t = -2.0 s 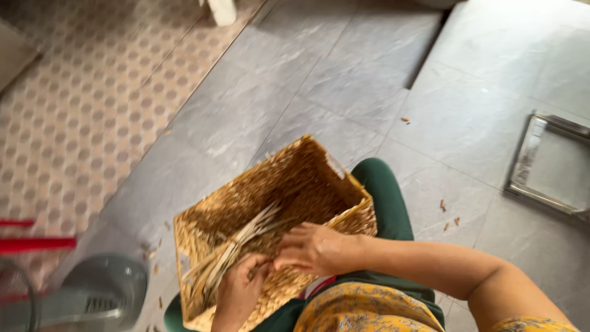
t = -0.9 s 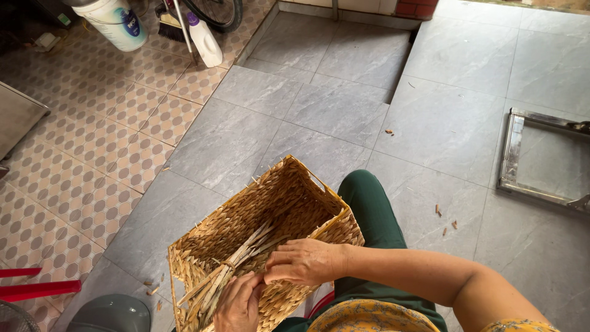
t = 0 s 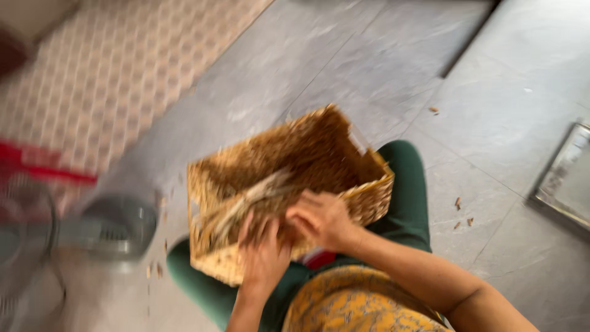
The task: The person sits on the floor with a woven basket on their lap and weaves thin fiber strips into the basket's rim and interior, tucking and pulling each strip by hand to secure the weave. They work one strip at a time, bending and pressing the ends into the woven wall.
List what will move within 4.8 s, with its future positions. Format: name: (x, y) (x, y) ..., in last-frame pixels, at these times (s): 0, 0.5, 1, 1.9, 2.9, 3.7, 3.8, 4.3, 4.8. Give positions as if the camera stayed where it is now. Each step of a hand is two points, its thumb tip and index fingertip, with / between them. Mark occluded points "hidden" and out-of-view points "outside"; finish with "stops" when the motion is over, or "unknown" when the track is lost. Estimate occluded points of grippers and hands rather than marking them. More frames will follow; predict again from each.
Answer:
rectangular woven basket: (288, 192) (284, 182) (292, 182) (299, 195) stops
tied bundle of fiber strips: (244, 198) (244, 198) (250, 198) (257, 211) (257, 208) (262, 174) (261, 171) (278, 170) (286, 173)
left hand: (286, 228)/(280, 223) (281, 217)/(276, 214) (225, 214)/(216, 208) (220, 238)/(214, 238) (219, 216)/(219, 215) (255, 195)/(243, 185) (262, 190)/(243, 169) (268, 202)/(263, 181) (266, 204)/(266, 190)
right hand: (289, 220)/(293, 218) (290, 218)/(297, 212) (287, 214)/(297, 212) (294, 225)/(306, 224) (294, 224)/(306, 223) (322, 206)/(317, 203) (336, 197)/(330, 192) (360, 145)/(359, 124) (406, 111)/(397, 117)

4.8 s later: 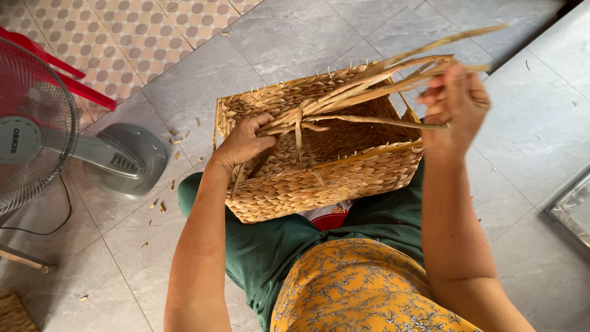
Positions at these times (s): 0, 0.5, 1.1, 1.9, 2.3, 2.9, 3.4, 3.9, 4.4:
rectangular woven basket: (315, 140) (315, 140) (315, 140) (315, 140) (315, 140) (306, 134) stops
tied bundle of fiber strips: (309, 111) (302, 130) (284, 127) (310, 132) (297, 128) stops
single flat fiber strip: (387, 121) (389, 123) (356, 110) hidden hidden (356, 152) (355, 160) (377, 155) (372, 156)
left hand: (281, 139)/(284, 126) (268, 143)/(260, 137) (351, 142)/(343, 99) (277, 139)/(279, 131) (287, 138)/(289, 132) (272, 161)/(266, 163) (272, 157)/(268, 153) (300, 163)/(302, 158) (308, 161)/(303, 159)
right hand: (462, 51)/(449, 58) (413, 86)/(396, 90) (350, 110)/(338, 110) unknown

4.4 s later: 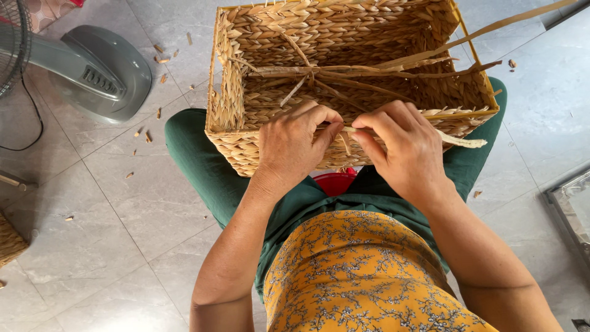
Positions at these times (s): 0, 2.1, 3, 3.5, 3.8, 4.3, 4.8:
rectangular woven basket: (348, 85) (356, 78) (362, 82) (365, 81) (362, 82) (365, 82) (365, 77)
single flat fiber strip: (442, 136) (379, 30) (363, 41) (357, 51) (352, 52) (346, 55) (348, 68)
left hand: (342, 126)/(335, 122) (349, 112)/(341, 115) (349, 129)/(341, 121) (353, 129)/(342, 115) (353, 115)/(341, 118) (352, 114)/(338, 114) (352, 108)/(342, 113)
right hand: (354, 133)/(359, 126) outside/(394, 2) (350, 60)/(341, 65) (343, 75)/(335, 82) (341, 76)/(332, 81) (340, 83)/(325, 75) (372, 60)/(365, 48)

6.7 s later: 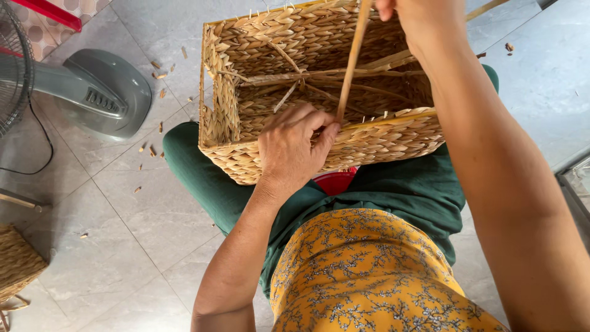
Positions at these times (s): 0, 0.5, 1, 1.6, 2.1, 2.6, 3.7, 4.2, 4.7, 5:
rectangular woven basket: (332, 89) (331, 94) (335, 91) (334, 91) (339, 90) (343, 92) (345, 89) (341, 89) stops
single flat fiber strip: (357, 46) (361, 54) (347, 60) (335, 82) (362, 200) (359, 149) (385, 44) (379, 52) (383, 57) (371, 56)
left hand: (337, 125)/(329, 125) (334, 137)/(327, 131) (332, 138)/(322, 120) (339, 121)/(329, 126) (342, 120)/(329, 125) (344, 123)/(332, 121) (352, 122)/(346, 122) (349, 129)/(341, 124) (350, 130)/(340, 128) (350, 134)/(341, 124)

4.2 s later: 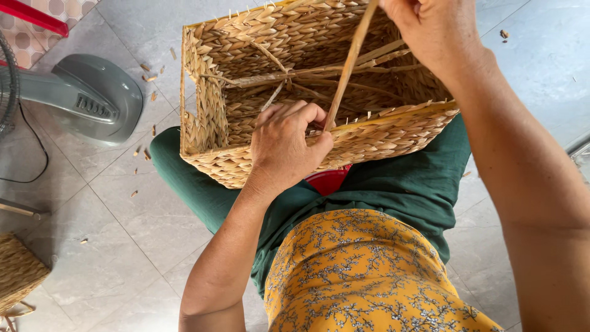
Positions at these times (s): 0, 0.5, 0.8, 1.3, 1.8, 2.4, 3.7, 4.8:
single flat fiber strip: (355, 51) (360, 55) (347, 55) (329, 68) (333, 77) (377, 227) (350, 49) (340, 87)
left hand: (329, 131)/(320, 126) (331, 132)/(321, 130) (331, 136)/(321, 126) (327, 136)/(316, 123) (326, 122)/(317, 122) (329, 119)/(316, 123) (336, 127)/(324, 124) (339, 124)/(331, 122)

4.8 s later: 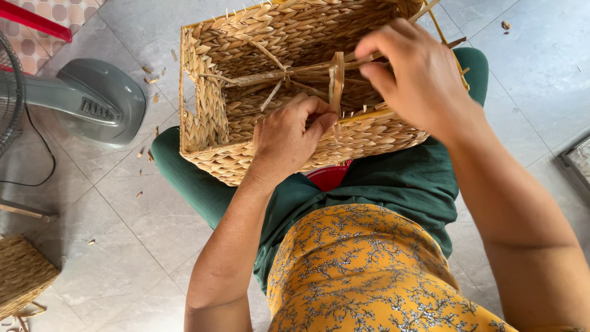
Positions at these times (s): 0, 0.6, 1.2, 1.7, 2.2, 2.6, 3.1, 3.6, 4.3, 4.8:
single flat fiber strip: (336, 81) (382, 187) (449, 148) (325, 47) (349, 52) (344, 61) (341, 73) (340, 78) (334, 92) (363, 175)
left hand: (336, 118)/(328, 116) (336, 114)/(323, 119) (337, 137)/(334, 115) (341, 117)/(328, 119) (341, 125)/(334, 115) (342, 128)/(331, 118) (339, 129)/(325, 118) (336, 117)/(331, 116) (334, 113)/(326, 117) (339, 112)/(328, 116)
right hand: (367, 69)/(368, 56) (453, 218)/(434, 217) (427, 151)/(409, 157) (331, 26)/outside (355, 16)/(349, 31) (344, 33)/(335, 55) (339, 53)/(330, 66) (369, 114)/(370, 102) (366, 153)/(373, 156) (357, 164)/(347, 151)

